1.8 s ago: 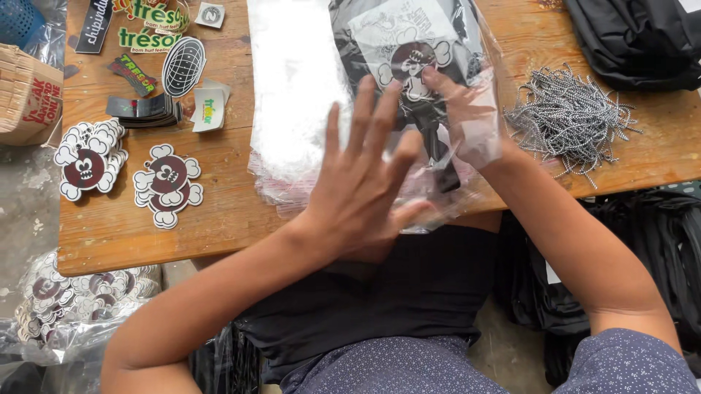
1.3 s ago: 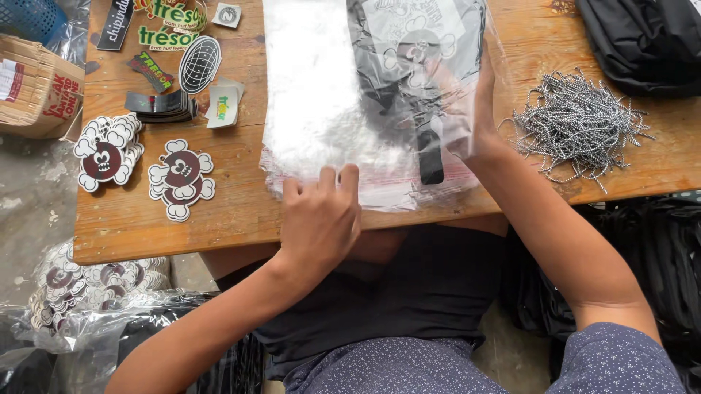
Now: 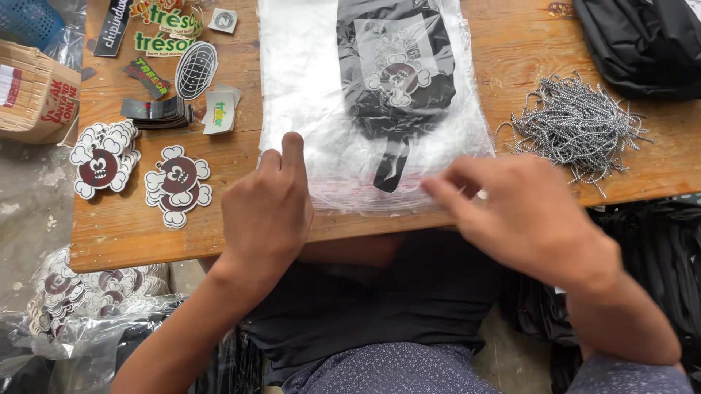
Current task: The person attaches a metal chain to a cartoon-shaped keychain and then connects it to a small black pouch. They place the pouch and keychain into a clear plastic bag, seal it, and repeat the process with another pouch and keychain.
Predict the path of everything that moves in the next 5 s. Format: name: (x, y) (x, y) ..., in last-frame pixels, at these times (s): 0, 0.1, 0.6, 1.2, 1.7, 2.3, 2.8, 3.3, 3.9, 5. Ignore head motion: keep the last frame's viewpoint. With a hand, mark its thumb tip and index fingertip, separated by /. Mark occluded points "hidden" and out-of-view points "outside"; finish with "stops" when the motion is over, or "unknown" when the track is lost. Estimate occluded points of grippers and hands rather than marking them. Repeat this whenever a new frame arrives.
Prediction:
small white sticker with green logo: (219, 113) (219, 113) (219, 113) (219, 113) hidden hidden (177, 119) (381, 122) (430, 206) hidden
left hand: (294, 187)/(290, 144) (317, 187)/(299, 147) (395, 105)/(366, 51) (381, 112)/(355, 65) (231, 129)/(217, 99) (169, 154)/(160, 132) (162, 136)/(155, 118) (339, 149)/(327, 113) (373, 159)/(380, 134) (384, 120)/(392, 122)
right hand: (422, 183)/(448, 176) (438, 135)/(462, 153) (380, 86)/(385, 41) (381, 88)/(386, 45) (271, 110)/(265, 80) (215, 126)/(223, 130) (209, 117)/(208, 114) (371, 113)/(379, 111) (463, 215)/(461, 212) (375, 106)/(377, 101)

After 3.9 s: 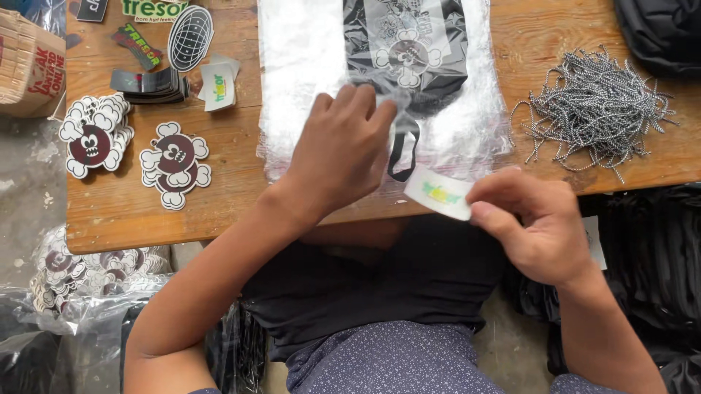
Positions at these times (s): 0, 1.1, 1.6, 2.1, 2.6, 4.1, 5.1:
clear plastic bag: (386, 77) (381, 58) (380, 62) (381, 87) (377, 93) (376, 52) (375, 44)
small white sticker with green logo: (440, 194) hidden (395, 9) stops
left hand: (379, 140)/(387, 113) (393, 98)/(402, 100) (386, 124)/(396, 97) (303, 186)/(316, 145) (292, 184)/(322, 146) (286, 128)/(296, 109) (284, 87)/(297, 100)
right hand: (473, 202)/(471, 199) (381, 81)/(383, 76) (381, 110)/(390, 73) (482, 189)/(507, 165) (489, 150)/(468, 119) (499, 64)/(475, 85) (508, 54)/(476, 82)

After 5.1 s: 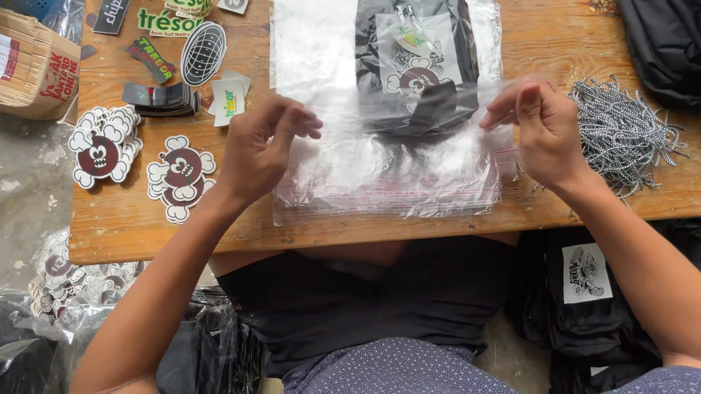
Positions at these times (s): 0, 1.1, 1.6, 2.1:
left hand: (301, 111)/(313, 123) (320, 101)/(310, 91) (288, 73)/(297, 84) (301, 64)/(294, 70)
right hand: (526, 87)/(491, 110) (542, 49)/(510, 83) (544, 51)/(512, 81) (499, 43)/(494, 89)

